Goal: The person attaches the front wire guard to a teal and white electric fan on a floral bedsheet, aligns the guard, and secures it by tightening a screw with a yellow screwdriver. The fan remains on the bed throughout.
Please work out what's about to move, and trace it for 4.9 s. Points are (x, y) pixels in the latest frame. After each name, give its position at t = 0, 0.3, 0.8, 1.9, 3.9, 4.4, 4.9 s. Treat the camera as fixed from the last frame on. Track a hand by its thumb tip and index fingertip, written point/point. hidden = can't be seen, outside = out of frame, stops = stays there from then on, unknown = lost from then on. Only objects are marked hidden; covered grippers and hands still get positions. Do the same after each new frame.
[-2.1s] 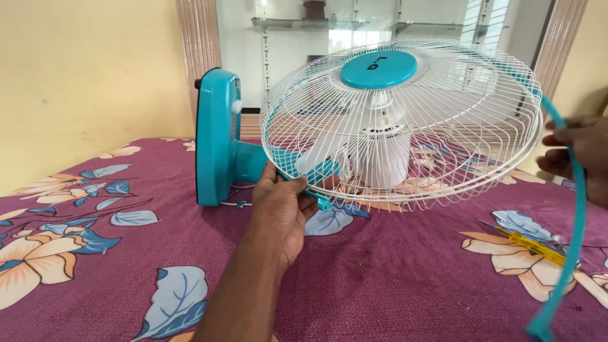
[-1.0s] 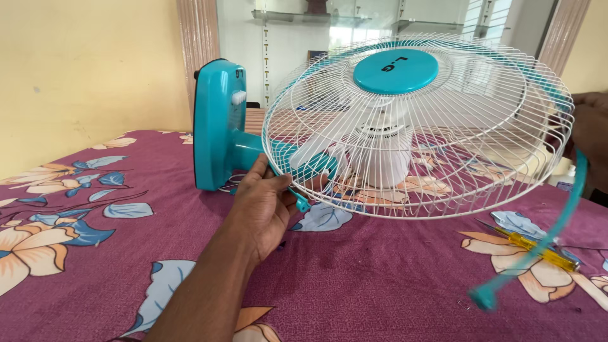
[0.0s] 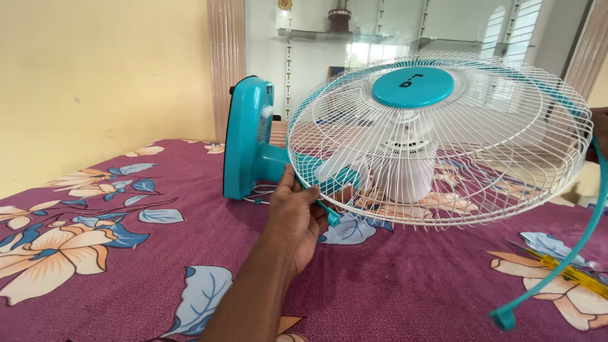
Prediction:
teal plastic rim band: (602, 171) (601, 172) outside (600, 180) (586, 179) (589, 183) (583, 182)
left hand: (316, 187)/(292, 164) (316, 185)/(292, 164) (315, 189)/(295, 163) (316, 187)/(292, 165) (307, 182)/(295, 171) (310, 188)/(300, 178) (308, 185)/(306, 178)
right hand: (573, 112)/(570, 118) (579, 115)/(575, 121) (580, 116)/(572, 119) (585, 116)/(580, 115) unknown

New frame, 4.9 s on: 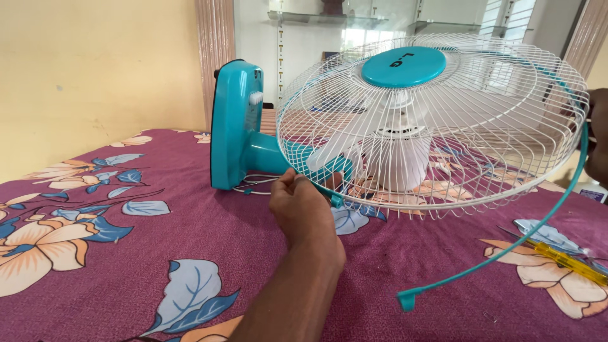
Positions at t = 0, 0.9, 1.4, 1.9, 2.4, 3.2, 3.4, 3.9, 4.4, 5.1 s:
white wire fan guard with teal hub: (421, 108) (413, 106) (416, 104) (417, 103) (419, 101) (415, 91) (412, 91) (412, 95) (414, 95) (419, 94)
teal plastic rim band: (580, 166) (504, 184) (488, 184) (481, 181) (483, 174) (475, 143) (472, 154) (464, 159) (461, 160) (458, 161)
left hand: (300, 174)/(298, 167) (415, 202)/(309, 178) (368, 194)/(318, 175) (361, 187)/(330, 180) (411, 187)/(382, 180) (422, 159)/(393, 164) (419, 169)/(388, 174) (405, 173)/(377, 176) (397, 170)/(371, 171) (364, 167)/(342, 165)
right hand: (575, 110)/(568, 108) (570, 109)/(564, 107) (578, 101)/(572, 97) (569, 103)/(564, 98) (556, 124)/(539, 129) (553, 101)/(529, 128) (568, 78)/(549, 92) (534, 81)/(518, 90) (533, 80)/(519, 90) (551, 54)/(532, 68)

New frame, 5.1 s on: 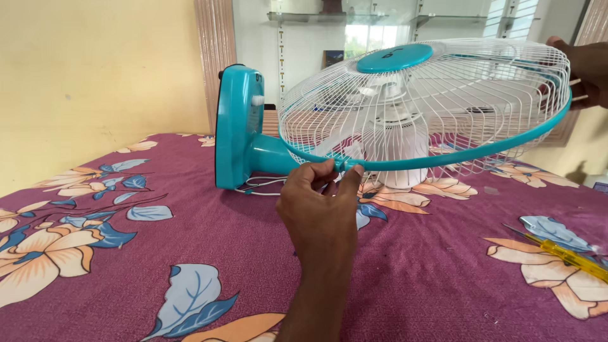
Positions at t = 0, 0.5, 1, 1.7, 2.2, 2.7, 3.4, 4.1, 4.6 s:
white wire fan guard with teal hub: (414, 91) (409, 94) (421, 94) (410, 96) (425, 93) (439, 95) (434, 101) (425, 96) (431, 97)
teal plastic rim band: (456, 158) (443, 163) (449, 169) (449, 167) (479, 161) (486, 156) (478, 140) (469, 144) (472, 145)
yellow screwdriver: (564, 255) (564, 255) (564, 255) (564, 255) (564, 255) (564, 255) (564, 255) (452, 249) (452, 245)
left hand: (358, 167)/(337, 165) (355, 174)/(333, 172) (354, 176)/(332, 171) (345, 176)/(326, 174) (417, 178)/(392, 181) (414, 169)/(389, 170) (406, 157)/(381, 160) stops
right hand: (549, 45)/(530, 60) (541, 35)/(521, 54) (527, 26)/(506, 48) (535, 19)/(508, 48) (581, 69)/(544, 93) (562, 178)/(555, 175) (572, 248)/(570, 243) (454, 255)/(448, 234) (532, 198)/(530, 196)

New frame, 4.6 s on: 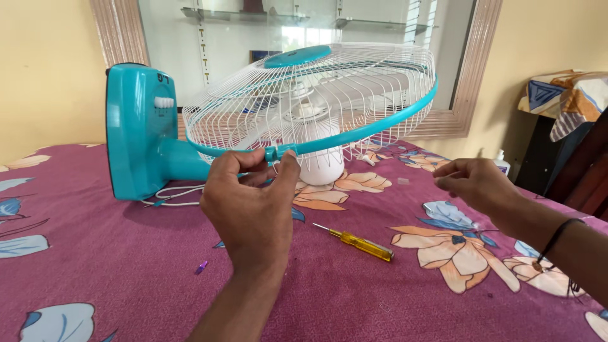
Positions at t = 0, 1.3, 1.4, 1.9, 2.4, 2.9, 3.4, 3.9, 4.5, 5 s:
small metal screw: hidden hidden hidden (420, 197) (342, 163) (300, 154) (294, 152) (288, 153) (286, 156) (281, 156)
left hand: (289, 153)/(267, 160) (292, 156)/(270, 160) (291, 155)/(270, 159) (291, 157)/(270, 158) (290, 155)/(270, 154) (289, 156)/(269, 154) (286, 156)/(271, 154) (283, 157)/(273, 157) (279, 157)/(270, 157) (275, 159)/(267, 155)
right hand: (434, 183)/(434, 180) (437, 206)/(431, 202) (435, 201)/(431, 203) (418, 178)/(417, 193) (360, 161)/(354, 159) (311, 151)/(314, 152) (303, 154)/(306, 155) (299, 154)/(301, 155) (292, 160)/(295, 163) (288, 163)/(287, 161)

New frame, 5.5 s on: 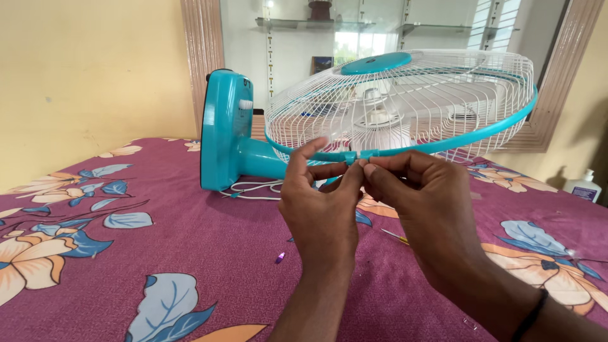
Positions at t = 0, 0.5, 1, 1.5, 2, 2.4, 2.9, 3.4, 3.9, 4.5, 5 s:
teal plastic rim band: (447, 144) (446, 148) (446, 150) (447, 160) (449, 157) (456, 155) (452, 156) (449, 156) stops
yellow screwdriver: (404, 240) (404, 240) (404, 240) (404, 240) (404, 240) (404, 240) (436, 252) (450, 189) (461, 174) (455, 175) (447, 171)
small metal screw: (367, 160) (368, 164) (366, 164) (366, 173) (366, 172) hidden hidden hidden hidden hidden hidden
left hand: (360, 163)/(327, 139) (342, 164)/(344, 166) (320, 168)/(339, 169) (348, 167)/(353, 176) (348, 164)/(349, 174) (355, 164)/(355, 176) stops
right hand: (371, 172)/(367, 168) (376, 178)/(370, 169) (378, 180)/(371, 170) (383, 186)/(370, 177) (386, 191)/(373, 178) (411, 187)/(402, 181) (435, 267)/(438, 258) (469, 209)/(452, 196) (453, 188)/(449, 169) (440, 190)/(440, 174) (434, 182)/(430, 169)

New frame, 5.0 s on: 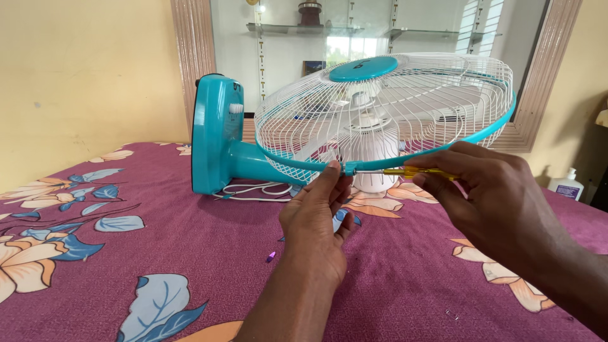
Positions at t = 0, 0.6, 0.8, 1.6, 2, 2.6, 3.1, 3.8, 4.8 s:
teal plastic rim band: (427, 154) (417, 162) (417, 161) (422, 160) (418, 155) (419, 150) (417, 152) (422, 152) (417, 147)
yellow screwdriver: (418, 172) (397, 184) (396, 190) (399, 201) (414, 179) (403, 177) (398, 168) (396, 192) (394, 171)
left hand: (337, 166)/(340, 176) (327, 167)/(330, 176) (324, 169)/(328, 179) (322, 170)/(321, 178) (322, 164)/(323, 173) (323, 161)/(323, 170) (327, 161)/(327, 171) (324, 162)/(328, 171) (321, 158)/(321, 166)
right hand: (414, 182)/(412, 170) (390, 171)/(402, 200) (392, 172)/(398, 214) (412, 197)/(412, 213) (421, 191)/(419, 168) (409, 189)/(398, 169) (407, 179)/(392, 157) (419, 177)/(408, 195) (405, 184)/(392, 161)

